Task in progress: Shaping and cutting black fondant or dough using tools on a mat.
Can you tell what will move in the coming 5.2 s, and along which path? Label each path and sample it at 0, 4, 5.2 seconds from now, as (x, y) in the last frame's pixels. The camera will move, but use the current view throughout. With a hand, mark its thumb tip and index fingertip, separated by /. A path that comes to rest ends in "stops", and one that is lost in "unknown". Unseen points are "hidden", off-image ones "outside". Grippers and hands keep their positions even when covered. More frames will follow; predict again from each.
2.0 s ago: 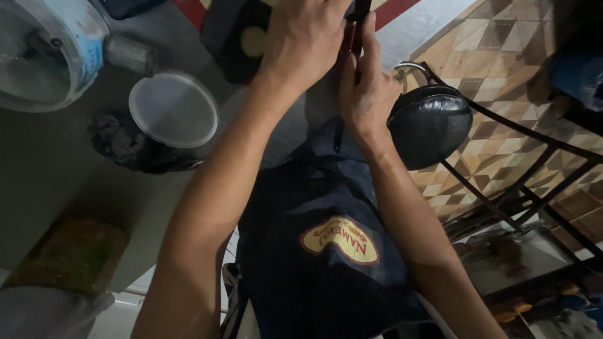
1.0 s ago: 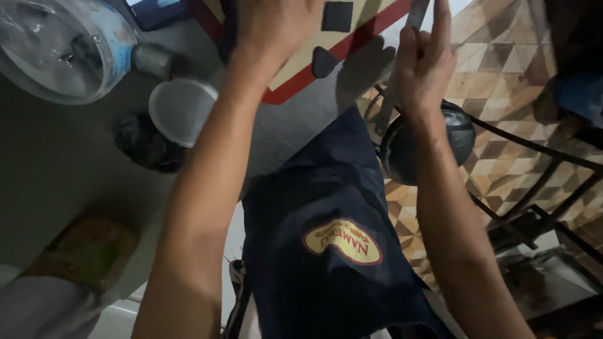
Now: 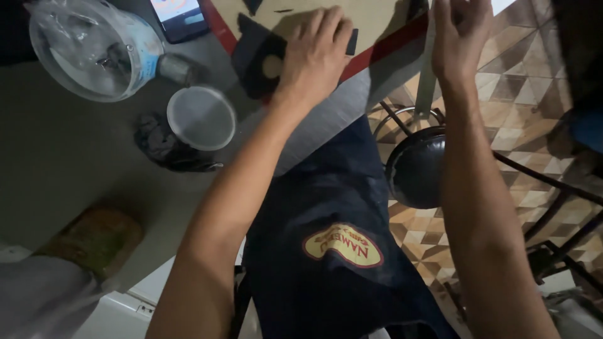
steel ruler: (431, 38) outside outside
black fondant square: (351, 41) hidden outside
left hand: (350, 53)/(347, 20) outside outside

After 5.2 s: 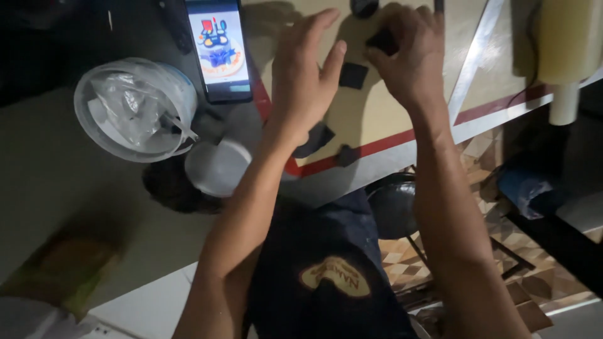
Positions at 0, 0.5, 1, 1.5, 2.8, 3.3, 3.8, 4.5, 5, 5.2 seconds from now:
shiny flared metal cutter: hidden hidden hidden hidden hidden hidden hidden (541, 52) outside outside
black fondant sheet with round holes: (316, 139) (306, 145) (296, 151) (286, 157) (327, 159) (349, 131) (363, 127) (363, 137) stops
black fondant square: (382, 41) outside hidden hidden outside stops
black fondant disc: (364, 7) (335, 5) outside stops
left hand: (342, 47)/(334, 14) (344, 21)/outside (310, 70)/(289, 34) (291, 190)/(262, 170) (326, 170)/(323, 165) (330, 147)/(316, 138) (379, 162)/(351, 112) (355, 177)/(339, 152) (345, 184)/(327, 161) (334, 199)/(318, 181)
right hand: (374, 55)/(385, 25) outside (402, 1)/outside (350, 175)/(342, 159) outside unknown

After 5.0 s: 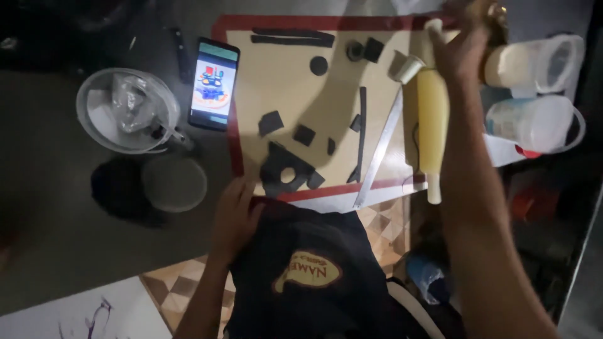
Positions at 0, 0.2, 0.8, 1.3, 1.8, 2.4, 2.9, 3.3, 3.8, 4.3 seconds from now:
round metal cutter: (182, 143) (182, 143) (182, 143) (244, 197) (279, 186) (270, 176) (260, 172) (264, 173) (269, 175) (274, 176)
left hand: (261, 208)/(252, 184) (249, 222)/(240, 203) (188, 177)/(173, 171) (258, 198)/(243, 180) (269, 216)/(262, 200) (264, 213)/(259, 200) (263, 210)/(259, 198) (251, 206)/(250, 196) (249, 204)/(248, 196) (262, 208)/(259, 194)

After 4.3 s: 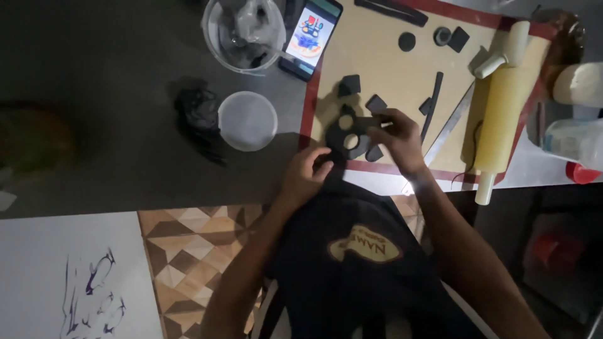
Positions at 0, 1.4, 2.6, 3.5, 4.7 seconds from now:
round metal cutter: (369, 123) (395, 194) (414, 182) (379, 198) (392, 180)
left hand: (331, 162)/(328, 149) (355, 161)/(360, 159) (361, 126)/(350, 130) (341, 168)/(352, 138) (354, 159)/(357, 127)
right hand: (369, 135)/(371, 117) (388, 193)/(388, 181) (422, 185)/(418, 171) (392, 200)/(388, 189) (404, 183)/(402, 172)

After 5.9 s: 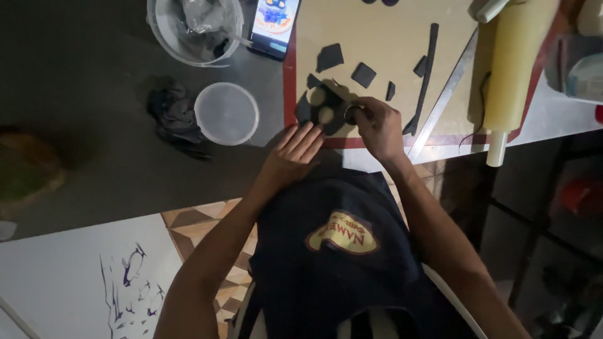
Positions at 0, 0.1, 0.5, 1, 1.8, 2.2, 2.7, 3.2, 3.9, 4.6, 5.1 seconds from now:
yellow rolling pin: (512, 68) (512, 68) (512, 68) (512, 68) (512, 68) (512, 68) (512, 68) (512, 68) (438, 109) (380, 141) (375, 117)
round metal cutter: (353, 114) (351, 115) (363, 137) (348, 113) (349, 117) (347, 116) (345, 116) (339, 118) (274, 155) (291, 168) (291, 168)
left hand: (320, 158)/(321, 136) (318, 157)/(319, 136) (311, 161)/(310, 138) (308, 160)/(309, 135) (310, 158)/(313, 136) (346, 130)/(348, 91) (342, 125)/(351, 90) (337, 130)/(340, 99) (279, 166)/(274, 139) (304, 114)/(297, 83) (292, 81)/(300, 59)
right hand: (359, 111)/(355, 101) (357, 111)/(353, 101) (365, 136)/(361, 126) (352, 109)/(350, 100) (370, 120)/(366, 111) (360, 142)/(376, 114) (361, 142)/(376, 113) (360, 146)/(373, 119) unknown

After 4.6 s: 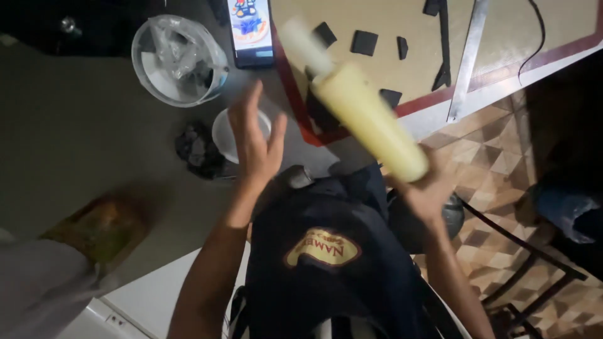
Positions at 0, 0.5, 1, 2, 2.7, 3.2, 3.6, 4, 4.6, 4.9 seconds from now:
yellow rolling pin: (369, 121) (339, 107) (353, 71) (445, 101) (546, 67) (551, 38) (602, 13) outside outside outside
round metal cutter: (299, 176) (299, 176) (299, 176) (279, 167) (298, 114) hidden hidden hidden (268, 144) (263, 169)
black fondant sheet with round holes: (321, 111) (321, 111) (321, 111) (321, 111) (321, 111) (321, 111) (321, 111) (321, 111) (321, 111) (286, 110)
left hand: (285, 115)/(266, 87) (271, 81)/(269, 56) (279, 54)/(276, 36) (288, 175)/(281, 148) (308, 119)/(298, 100) (341, 84)/(312, 43) (349, 88)/(329, 45) (363, 148)/(358, 99) (273, 146)/(262, 126) (269, 164)/(260, 151)
right hand: (394, 172)/(420, 142) (374, 142)/(398, 116) (400, 105)/(422, 77) (449, 159)/(460, 138) (525, 100)/(531, 93) (520, 97)/(525, 91) (548, 80)/(566, 77) (537, 61)/(566, 51) (413, 112)/(427, 84) (300, 134)/(287, 118)

